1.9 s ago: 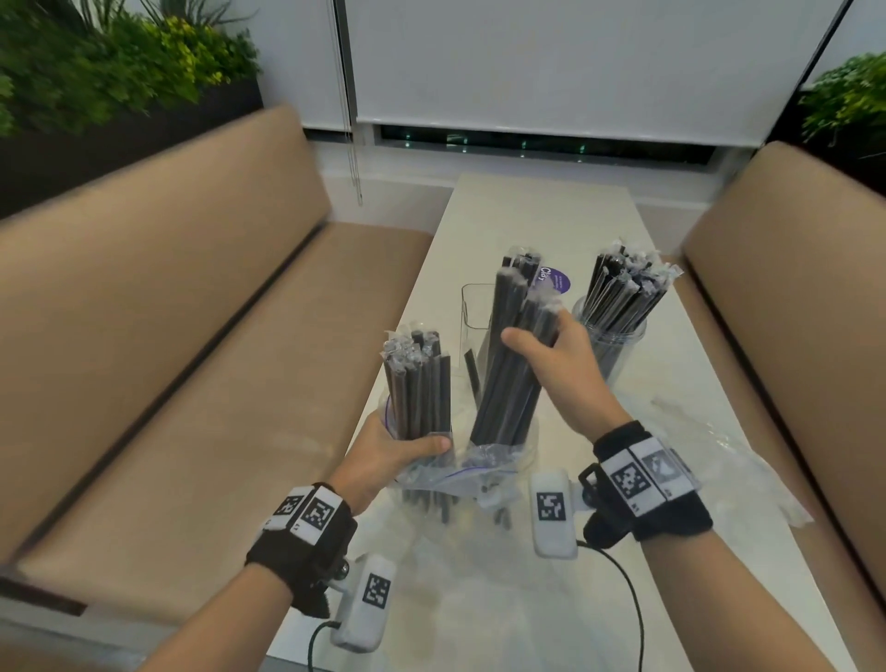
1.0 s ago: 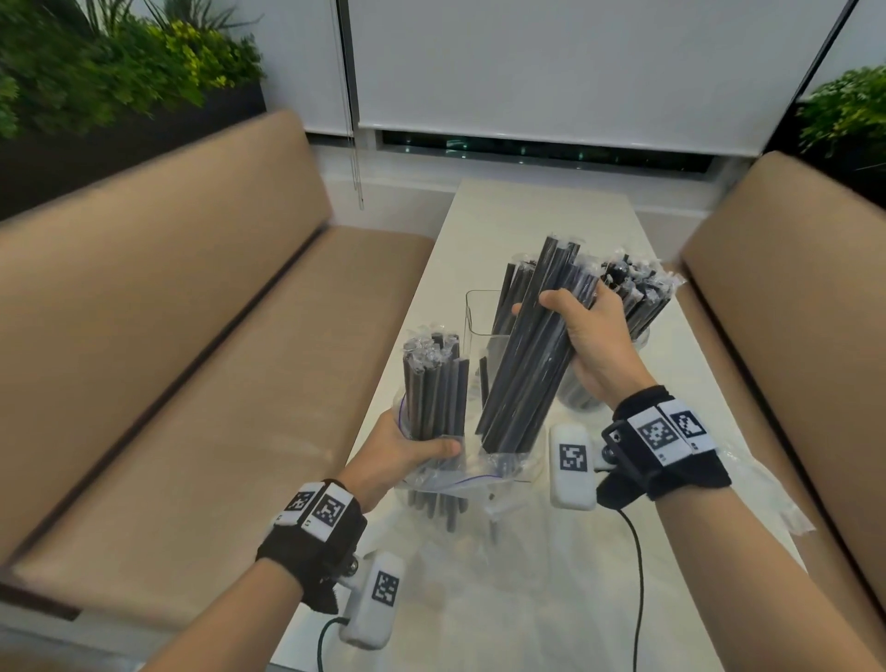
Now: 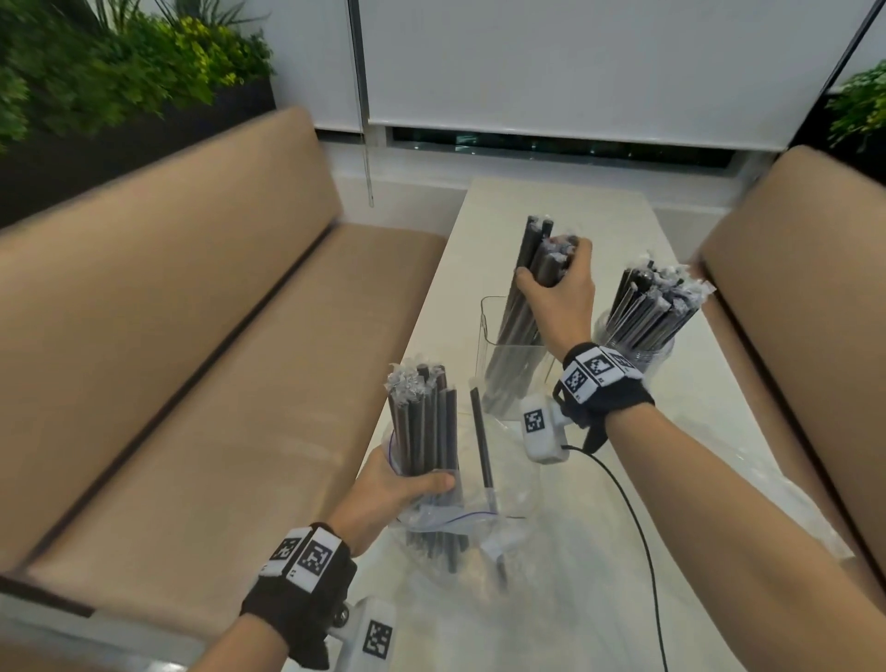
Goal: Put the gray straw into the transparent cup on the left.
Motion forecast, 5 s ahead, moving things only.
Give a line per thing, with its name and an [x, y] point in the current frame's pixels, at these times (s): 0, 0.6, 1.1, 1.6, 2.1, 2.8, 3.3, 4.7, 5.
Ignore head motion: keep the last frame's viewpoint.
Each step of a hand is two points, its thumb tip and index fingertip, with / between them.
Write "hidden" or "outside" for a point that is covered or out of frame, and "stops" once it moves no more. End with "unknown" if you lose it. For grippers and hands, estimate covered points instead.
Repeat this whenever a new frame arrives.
bundle of gray wrapped straws: [530, 298] [521, 329] [517, 336] [517, 336] [517, 336] hidden hidden hidden hidden
bundle of gray wrapped straws: [426, 449] [424, 446] [421, 447] [417, 447] [467, 471] [552, 345] [527, 366] [528, 310] [535, 313]
small bunch of gray wrapped straws: hidden hidden hidden hidden hidden [446, 403] [457, 395] [420, 427] [441, 413]
clear zip plastic bag: [468, 547] [467, 542] [463, 541] [456, 541] [475, 567] [495, 489] [496, 488] [476, 504] [494, 494]
left hand: [449, 486]/[438, 437] [449, 482]/[439, 434] [451, 483]/[441, 437] [441, 481]/[435, 436] [489, 512]/[487, 452] [491, 452]/[481, 419] [496, 429]/[490, 404] [456, 448]/[445, 422] [475, 431]/[465, 403]
right hand: [520, 271]/[553, 248] [519, 255]/[522, 269] [465, 284]/[480, 252] [496, 258]/[499, 235] [448, 456]/[464, 424] [539, 308]/[545, 294] [514, 327]/[513, 308] [522, 257]/[563, 222] [573, 244]/[588, 216]

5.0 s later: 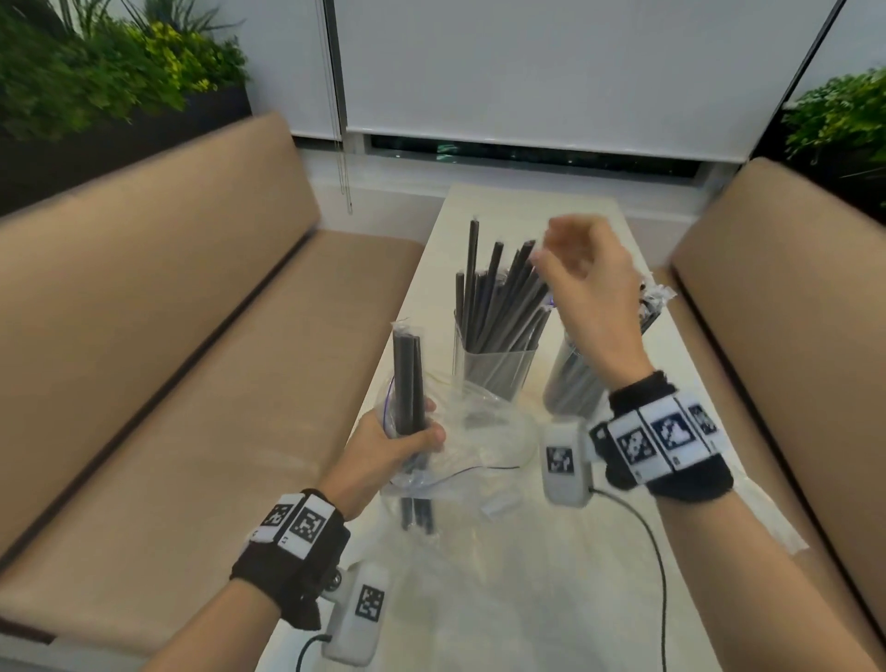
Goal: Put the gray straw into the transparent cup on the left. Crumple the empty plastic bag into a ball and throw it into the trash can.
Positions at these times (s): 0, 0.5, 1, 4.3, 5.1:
small bunch of gray wrapped straws: [410, 420] [508, 370] [608, 127] hidden hidden
clear zip plastic bag: [464, 499] [484, 524] [512, 536] stops
crinkled clear plastic bag: [761, 510] [761, 510] [761, 510] [761, 510] outside
left hand: [444, 437]/[434, 409] [506, 472]/[495, 450] [440, 435]/[420, 445] unknown
right hand: [533, 251]/[549, 224] [506, 316]/[497, 315] [639, 40]/[657, 6] unknown

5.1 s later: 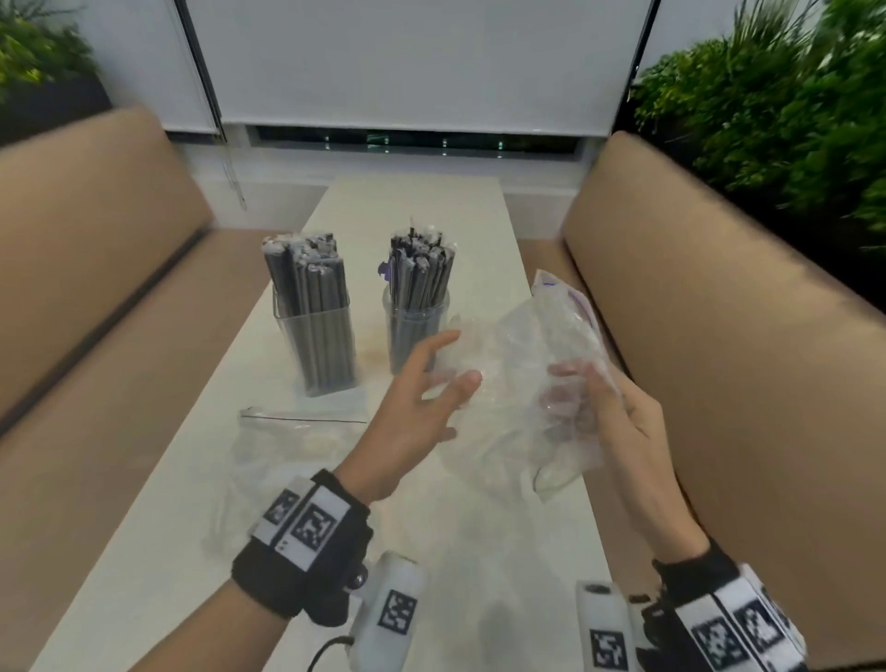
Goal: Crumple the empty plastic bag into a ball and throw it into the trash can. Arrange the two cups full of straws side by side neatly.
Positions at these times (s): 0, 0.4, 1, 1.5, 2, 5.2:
clear zip plastic bag: [277, 471] [277, 471] [277, 471] [296, 514] [317, 448] [163, 606]
crinkled clear plastic bag: [523, 391] [414, 393] [308, 445] [334, 470] [353, 444] [163, 606]
left hand: [480, 370]/[465, 328] [346, 318]/[340, 287] [190, 382]/[198, 366] [309, 533]/[279, 444] [290, 471]/[292, 468] unknown
right hand: [593, 365]/[550, 376] [534, 358]/[556, 314] [323, 443]/[352, 393] [299, 472]/[301, 449] [281, 500]/[311, 403] unknown

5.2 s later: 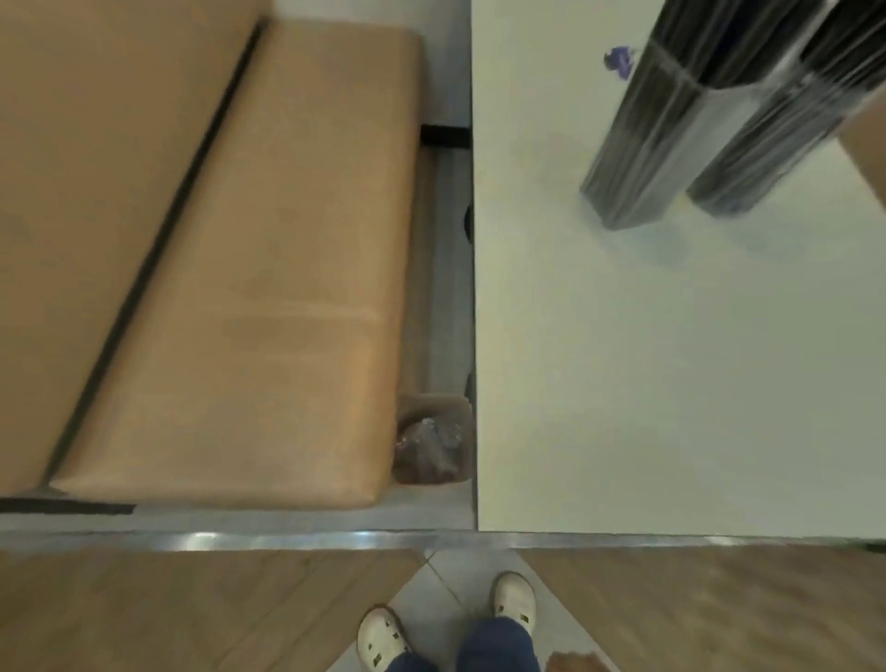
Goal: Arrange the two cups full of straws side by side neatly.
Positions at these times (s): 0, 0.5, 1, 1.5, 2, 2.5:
square transparent cup: [662, 145] [662, 145] [662, 145] [664, 108] [643, 61] [641, 43]
round transparent cup of black straws: [775, 132] [775, 132] [775, 132] [760, 105] [739, 51] [734, 32]

